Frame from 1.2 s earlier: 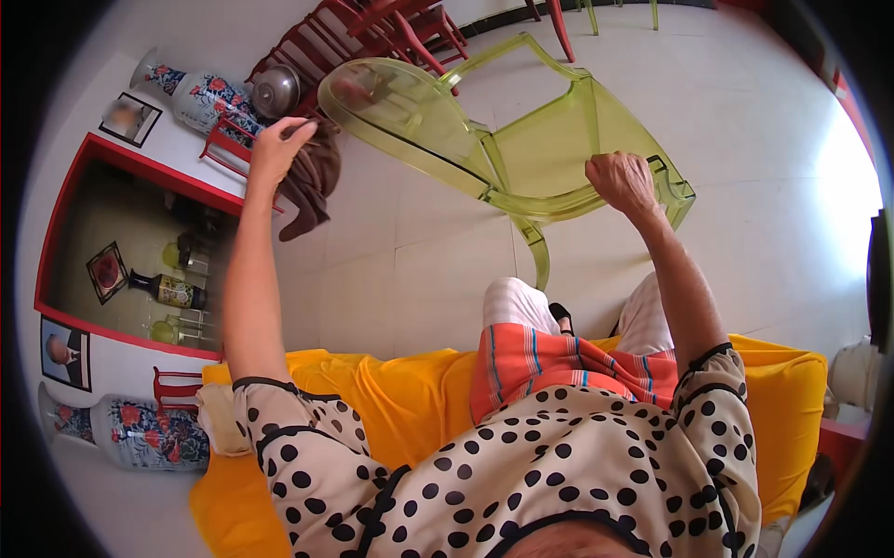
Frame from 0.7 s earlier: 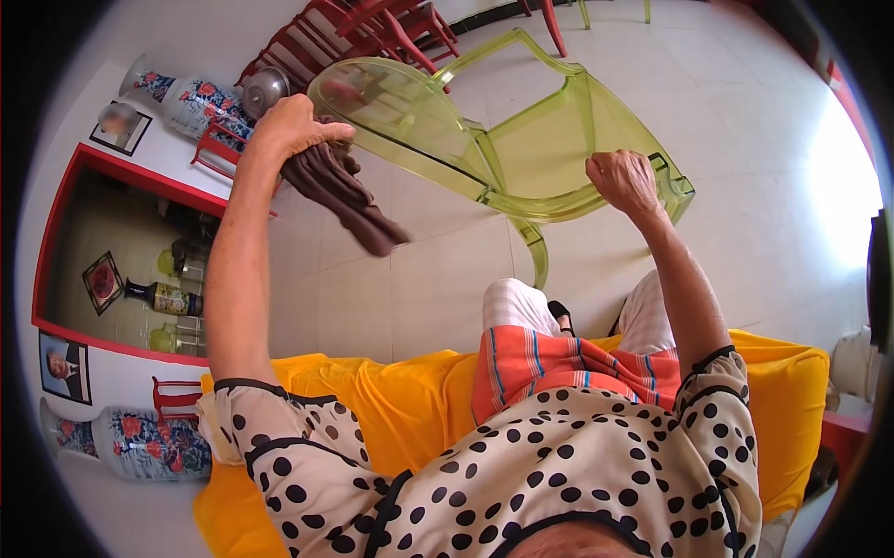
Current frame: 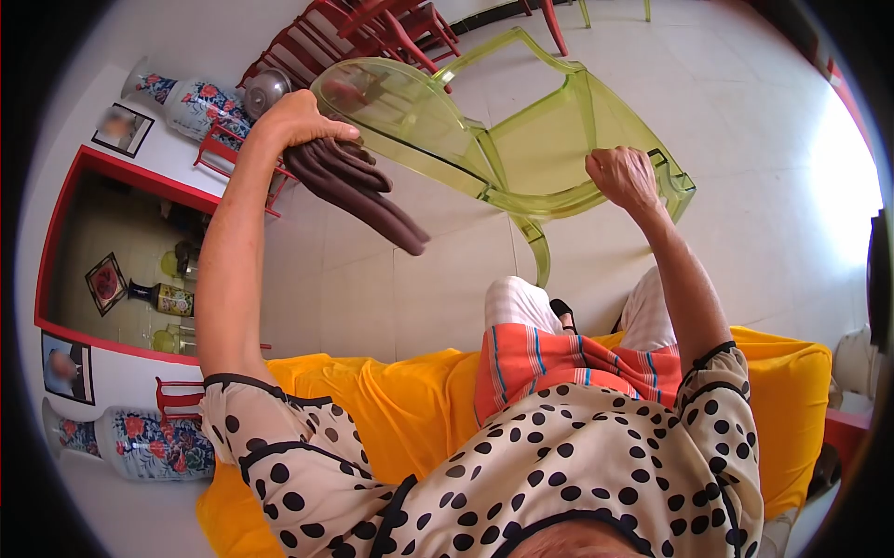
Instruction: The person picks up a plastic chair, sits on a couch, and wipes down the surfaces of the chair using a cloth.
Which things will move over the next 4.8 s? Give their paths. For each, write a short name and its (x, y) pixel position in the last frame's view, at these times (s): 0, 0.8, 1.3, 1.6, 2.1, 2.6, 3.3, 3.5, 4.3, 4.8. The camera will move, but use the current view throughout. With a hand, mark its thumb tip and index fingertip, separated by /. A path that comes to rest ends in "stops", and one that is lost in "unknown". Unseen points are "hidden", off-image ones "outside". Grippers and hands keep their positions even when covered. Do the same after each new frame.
dark brown cloth: (346, 181) (333, 172) (349, 106) (339, 125) (329, 107) (328, 138) (341, 130) (352, 125) (388, 107) (472, 163)
left hand: (354, 136)/(311, 135) (312, 106)/(309, 116) (357, 74)/(339, 67) (342, 62)/(324, 55) (334, 74)/(308, 63) (318, 82)/(304, 75) (331, 72)/(319, 78) (333, 64)/(327, 72) (367, 72)/(381, 75) (454, 138)/(463, 138)
right hand: (597, 158)/(608, 174) (596, 157)/(609, 172) (597, 158)/(610, 173) (596, 159)/(610, 173) (599, 155)/(614, 169) (620, 136)/(635, 145) (602, 168)/(606, 174) (599, 166)/(601, 170) (601, 162)/(599, 164) (605, 159)/(605, 160)

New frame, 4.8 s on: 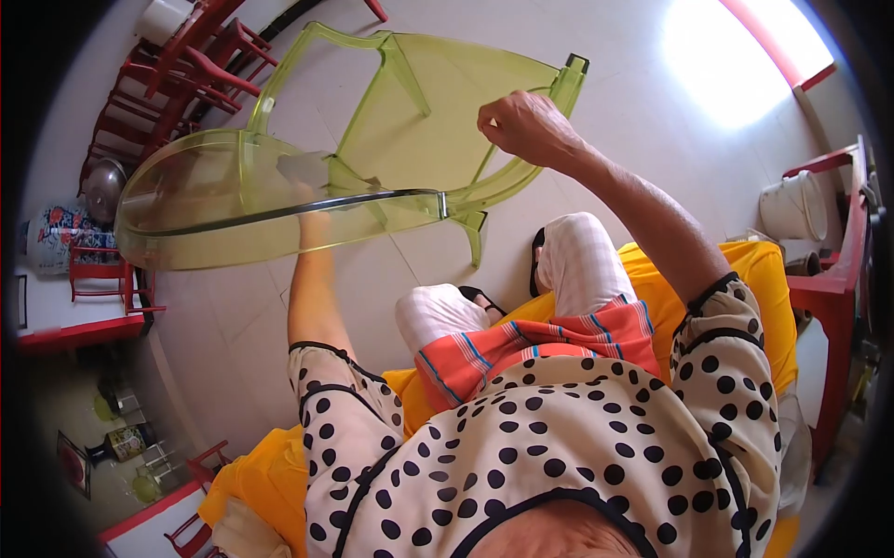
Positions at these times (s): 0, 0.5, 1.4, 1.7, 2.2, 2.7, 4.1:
transparent green plastic chair: (384, 153) (398, 143) (418, 143) (426, 141) (426, 141) (430, 139) (402, 145)
dark brown cloth: (330, 179) (435, 225) (507, 277) (516, 263) (526, 247) (515, 198) (500, 268)
left hand: (300, 160)/(310, 155) (402, 202)/(424, 192) (499, 251)/(498, 264) (517, 242)/(512, 253) (569, 183)/(542, 155) (568, 162)/(509, 128) (563, 161)/(517, 126)
right hand: (492, 126)/(491, 126) (494, 117)/(496, 120) (495, 103)/(492, 104) (560, 212)/(553, 196) (532, 229)/(518, 219) (513, 194)/(511, 165) (498, 265)/(480, 254)

